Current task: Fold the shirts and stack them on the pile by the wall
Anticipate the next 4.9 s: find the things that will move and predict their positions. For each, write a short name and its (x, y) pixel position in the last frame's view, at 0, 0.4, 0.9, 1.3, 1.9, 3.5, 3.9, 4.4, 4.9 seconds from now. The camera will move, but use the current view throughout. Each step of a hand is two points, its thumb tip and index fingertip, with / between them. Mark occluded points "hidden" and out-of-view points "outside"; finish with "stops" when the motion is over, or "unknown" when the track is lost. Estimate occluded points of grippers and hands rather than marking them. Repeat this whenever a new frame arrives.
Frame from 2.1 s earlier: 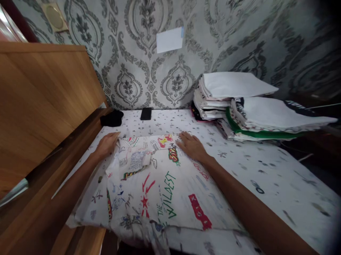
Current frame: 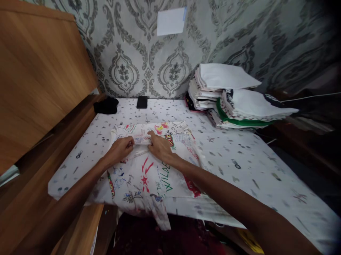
white graffiti-print T-shirt: (153, 164) (153, 165) (152, 166) (155, 165) (159, 163) (157, 145) stops
left hand: (131, 147)/(133, 147) (133, 153)/(137, 151) (133, 144)/(132, 133) (133, 172)/(140, 160) (123, 203)/(142, 198) (130, 147)/(126, 142) (130, 138)/(134, 134) (130, 123)/(125, 131) (126, 129)/(124, 129)
right hand: (151, 145)/(149, 134) (154, 147)/(151, 144) (139, 150)/(138, 138) (186, 166)/(178, 154) (217, 194)/(209, 172) (198, 147)/(194, 143) (194, 143)/(191, 139) (197, 142)/(193, 138) (151, 131)/(152, 132)

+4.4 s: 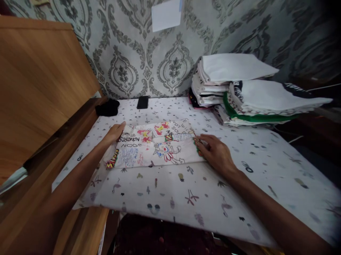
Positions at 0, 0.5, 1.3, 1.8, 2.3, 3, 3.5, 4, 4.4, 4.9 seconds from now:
left hand: (128, 124)/(123, 133) (125, 131)/(123, 131) (138, 144)/(136, 135) (108, 152)/(109, 154) (110, 157)/(111, 153) (105, 149)/(109, 142) (121, 147)/(124, 140) (119, 136)/(116, 130) (165, 140)/(167, 137) (194, 136)/(194, 138)
right hand: (198, 142)/(195, 138) (150, 131)/(151, 132) (141, 139)/(137, 133) (146, 143)/(142, 138) (167, 153)/(163, 145) (168, 152)/(164, 142) (175, 148)/(169, 140) (184, 144)/(176, 138) (213, 150)/(210, 149) (206, 150)/(209, 154)

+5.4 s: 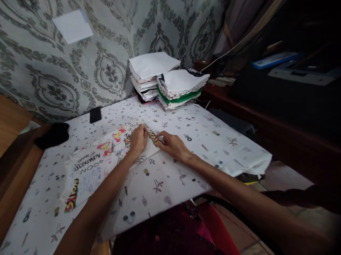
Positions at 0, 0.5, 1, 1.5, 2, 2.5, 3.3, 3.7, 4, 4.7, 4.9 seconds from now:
white graffiti-print T-shirt: (111, 156) (117, 154) (120, 151) (107, 160) (105, 160) (105, 161) (100, 162) (104, 162) (105, 161) (76, 169) (78, 169)
left hand: (146, 132)/(147, 132) (134, 119)/(137, 116) (124, 121)/(127, 119) (109, 134)/(110, 132) (110, 134)/(111, 132) (118, 134)/(118, 126) (126, 153)/(122, 140) (120, 143)/(116, 138) (111, 133)/(116, 130) (70, 152)/(76, 146) (67, 158)/(73, 151)
right hand: (157, 143)/(156, 138) (160, 142)/(163, 140) (149, 141)/(151, 141) (127, 164)/(119, 164) (120, 168)/(112, 164) (122, 167)/(116, 165) (132, 152)/(134, 151) (130, 150)/(132, 146) (129, 155)/(135, 156) (79, 188)/(73, 190) (76, 197)/(71, 198)

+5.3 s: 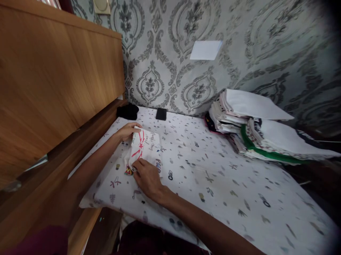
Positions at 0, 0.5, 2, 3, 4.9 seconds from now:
white graffiti-print T-shirt: (144, 150) (146, 151) (149, 154) (148, 150) (321, 139)
left hand: (141, 130)/(141, 128) (140, 133)/(141, 131) (158, 133)/(157, 133) (156, 157)/(155, 159) (281, 131)/(271, 119)
right hand: (137, 170)/(132, 169) (131, 172)/(129, 172) (143, 177)/(141, 163) (154, 144)/(154, 136) outside/(335, 135)

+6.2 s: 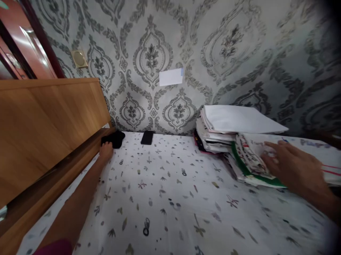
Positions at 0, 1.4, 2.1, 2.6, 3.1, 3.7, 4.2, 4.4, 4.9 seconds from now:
white graffiti-print T-shirt: (290, 152) outside stops
black sleeveless top: (113, 139) (150, 173) (184, 151) (184, 253) (195, 224) (167, 126) (161, 178) (161, 175) (159, 176)
left hand: (112, 148)/(113, 146) (134, 158)/(133, 158) (130, 177)/(136, 169) (128, 236)/(150, 246) (114, 201)/(110, 199) (94, 128)/(90, 130) (117, 176)/(119, 172) (133, 186)/(136, 177) (123, 194)/(125, 191)
right hand: (262, 150)/(258, 141) (137, 186)/(135, 172) (225, 126)/(233, 134) unknown

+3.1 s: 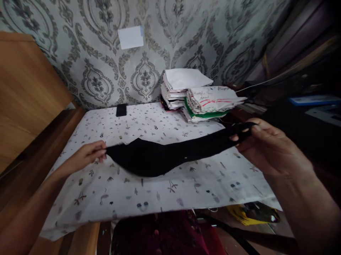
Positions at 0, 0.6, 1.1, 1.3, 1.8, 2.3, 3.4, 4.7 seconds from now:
black sleeveless top: (168, 154) (137, 85) (142, 137) (141, 135) (140, 136) (139, 147) (132, 147) (140, 147)
left hand: (108, 153)/(103, 154) (63, 96)/(56, 99) (103, 142)/(104, 140) (120, 145)/(121, 140) (113, 152)/(114, 151) (122, 160)/(119, 162) (176, 134)/(174, 127) (135, 138)/(132, 131)

